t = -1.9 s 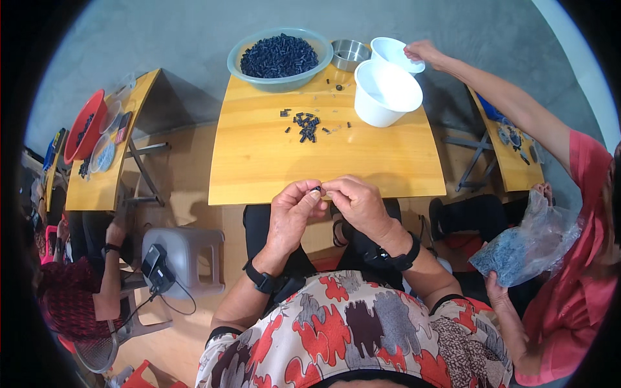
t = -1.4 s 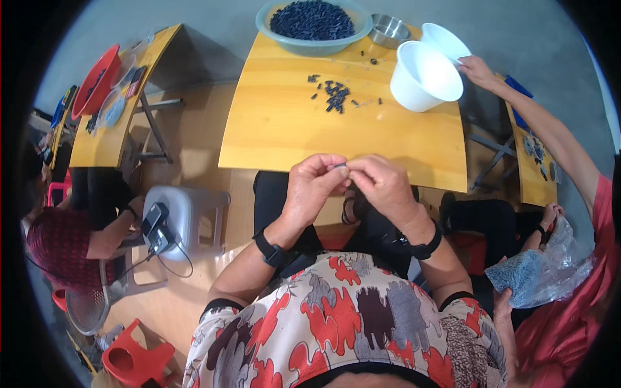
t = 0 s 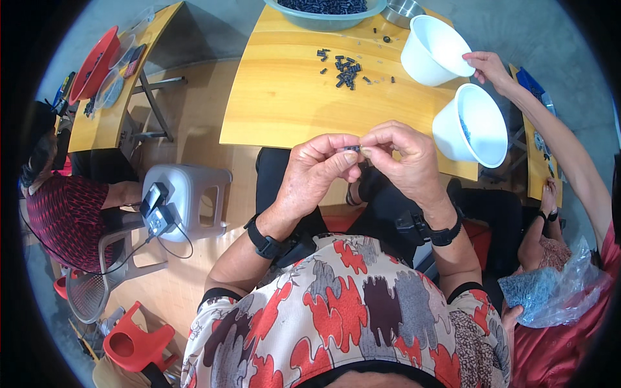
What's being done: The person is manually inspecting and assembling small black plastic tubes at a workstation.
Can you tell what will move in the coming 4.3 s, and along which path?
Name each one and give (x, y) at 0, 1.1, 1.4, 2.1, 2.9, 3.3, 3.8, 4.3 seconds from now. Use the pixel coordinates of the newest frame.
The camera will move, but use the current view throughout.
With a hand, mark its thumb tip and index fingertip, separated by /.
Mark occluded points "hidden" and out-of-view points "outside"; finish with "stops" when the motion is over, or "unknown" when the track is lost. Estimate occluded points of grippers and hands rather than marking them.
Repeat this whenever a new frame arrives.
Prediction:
left hand: (349, 156)/(358, 144) (349, 157)/(355, 146) (353, 159)/(356, 150) (347, 154)/(355, 147) (349, 157)/(359, 150) (347, 153)/(357, 145) (343, 158)/(351, 154) (340, 147)/(347, 143)
right hand: (368, 150)/(365, 144) (362, 153)/(356, 144) (361, 155)/(356, 148) (375, 145)/(368, 136) (361, 154)/(356, 144) (359, 149)/(357, 140) (357, 151)/(351, 143) (391, 88)/(396, 83)

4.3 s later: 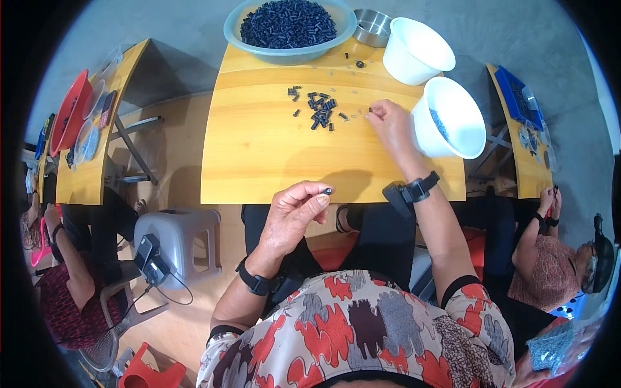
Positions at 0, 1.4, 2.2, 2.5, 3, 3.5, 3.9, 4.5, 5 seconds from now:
small black plastic tube: (327, 191) (347, 230) (339, 232) (339, 230) (344, 228) (334, 230) stops
thin black insert with metal tip: (370, 110) (362, 246) (351, 247) (350, 244) (353, 241) (343, 247) (345, 247) (345, 251) (345, 244)
left hand: (322, 200)/(329, 194) (346, 242)/(351, 230) (338, 243)/(346, 225) (336, 241)/(344, 222) (335, 238)/(346, 225) (323, 238)/(341, 235) (323, 237)/(342, 236) (324, 241)/(338, 243) (334, 245)/(333, 225)
right hand: (369, 118)/(374, 111) (371, 231)/(366, 226) (362, 230)/(358, 227) (360, 228)/(356, 223) (363, 223)/(357, 222) (353, 229)/(344, 225) (353, 230)/(345, 223) (350, 236)/(344, 230) (353, 229)/(349, 225)

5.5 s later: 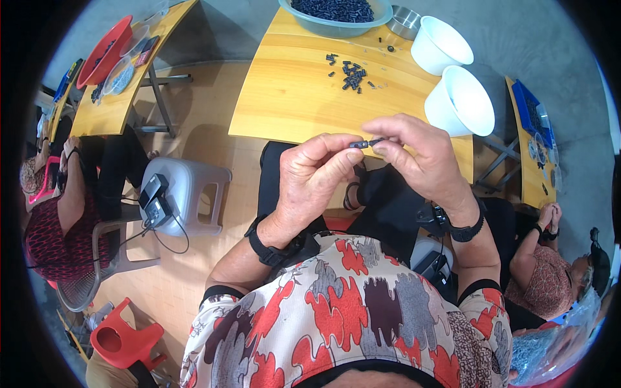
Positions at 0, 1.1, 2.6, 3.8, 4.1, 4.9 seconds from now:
small black plastic tube: (358, 145) (361, 147) (375, 143) (382, 138) (383, 136) (413, 118)
left hand: (355, 158)/(356, 144) (358, 160)/(360, 146) (368, 157)/(377, 153) (377, 147)/(384, 145) (378, 145)/(385, 143) (379, 141)/(384, 139)
right hand: (377, 149)/(370, 133) (374, 152)/(379, 144) (365, 153)/(377, 134) (367, 146)/(384, 132) (365, 145)/(387, 130) (404, 126)/(410, 111)

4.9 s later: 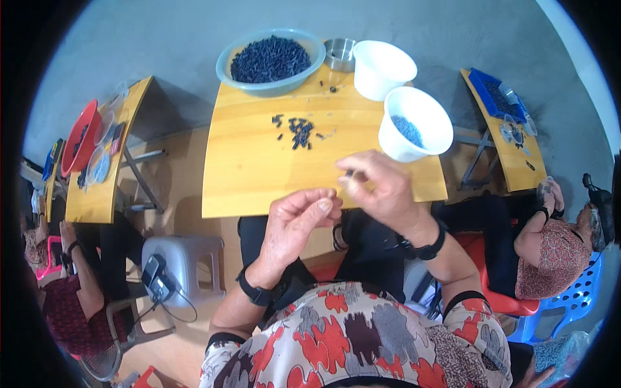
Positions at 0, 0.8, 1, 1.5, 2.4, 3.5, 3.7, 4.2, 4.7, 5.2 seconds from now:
left hand: (324, 203)/(332, 197) (311, 194)/(317, 191) (311, 193)/(317, 190) (303, 195)/(310, 191) (302, 184)/(305, 177) (296, 181)/(298, 171) (296, 182)/(298, 174) (296, 188)/(300, 183) stops
right hand: (344, 182)/(343, 167) (387, 53)/(387, 52) (344, 94)/(345, 95) (318, 133)/(321, 134) (325, 146)/(324, 142) (308, 157)/(312, 153) (306, 179)/(305, 175) (325, 155)/(327, 149) (335, 128)/(336, 126) (340, 148)/(341, 146)

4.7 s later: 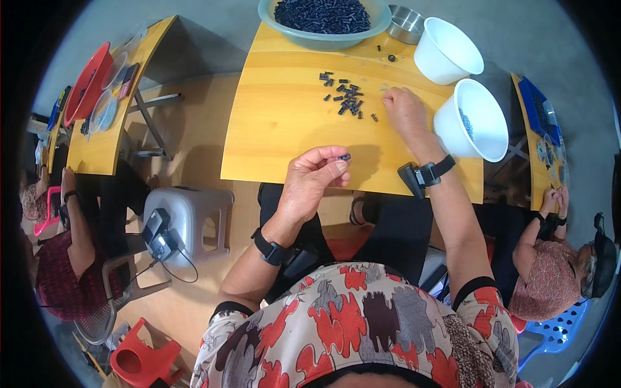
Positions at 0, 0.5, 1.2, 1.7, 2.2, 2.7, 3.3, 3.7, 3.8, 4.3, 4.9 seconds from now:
small black plastic tube: (344, 157) (346, 161) (370, 177) (373, 198) (375, 202) (377, 206) (381, 213) (379, 217) (378, 218) (377, 218) (378, 206)
tiny metal spring: hidden hidden (391, 168) (394, 195) (387, 206) (406, 203) (397, 207) (393, 215) (391, 218) hidden hidden
left hand: (339, 164)/(343, 154) (340, 166)/(345, 157) (362, 185)/(370, 171) (363, 205)/(373, 188) unknown
right hand: (387, 101)/(388, 100) (391, 125)/(391, 123) (395, 174)/(397, 164) (398, 198)/(404, 180) (391, 210)/(386, 202) (406, 210)/(401, 198) (398, 215)/(394, 203) (398, 220)/(393, 210) (396, 223)/(394, 212) (391, 222)/(390, 215) (385, 214)/(385, 202)

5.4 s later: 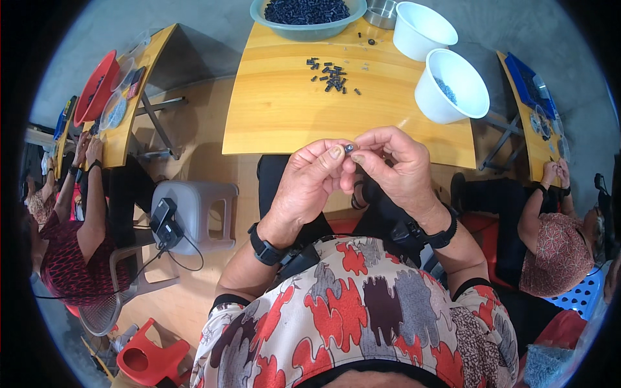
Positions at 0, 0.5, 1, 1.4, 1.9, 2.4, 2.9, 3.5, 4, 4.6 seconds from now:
small black plastic tube: (348, 148) (345, 154) (326, 151) (317, 145) (319, 140) (335, 149) (340, 151) (342, 148) (349, 151) (352, 153)
thin black insert with metal tip: (357, 91) (357, 91) (357, 91) (348, 90) (347, 101) (345, 119) (341, 149) (355, 144) (351, 146) (356, 150)
left hand: (332, 149)/(350, 149) (331, 151)/(344, 163) (315, 151)/(328, 154) (307, 145)/(320, 148) (306, 143)/(320, 140) (329, 158)/(335, 144) (338, 162)/(342, 146) (333, 158)/(336, 145) (337, 161)/(341, 149) (343, 163)/(347, 152)
right hand: (356, 155)/(358, 143) (352, 159)/(346, 147) (376, 89)/(377, 81) (357, 94)/(358, 92) (353, 122)/(347, 118) (349, 152)/(343, 141) (352, 153)/(348, 145) (367, 140)/(358, 130) (367, 143)/(360, 131) (369, 153)/(367, 142)

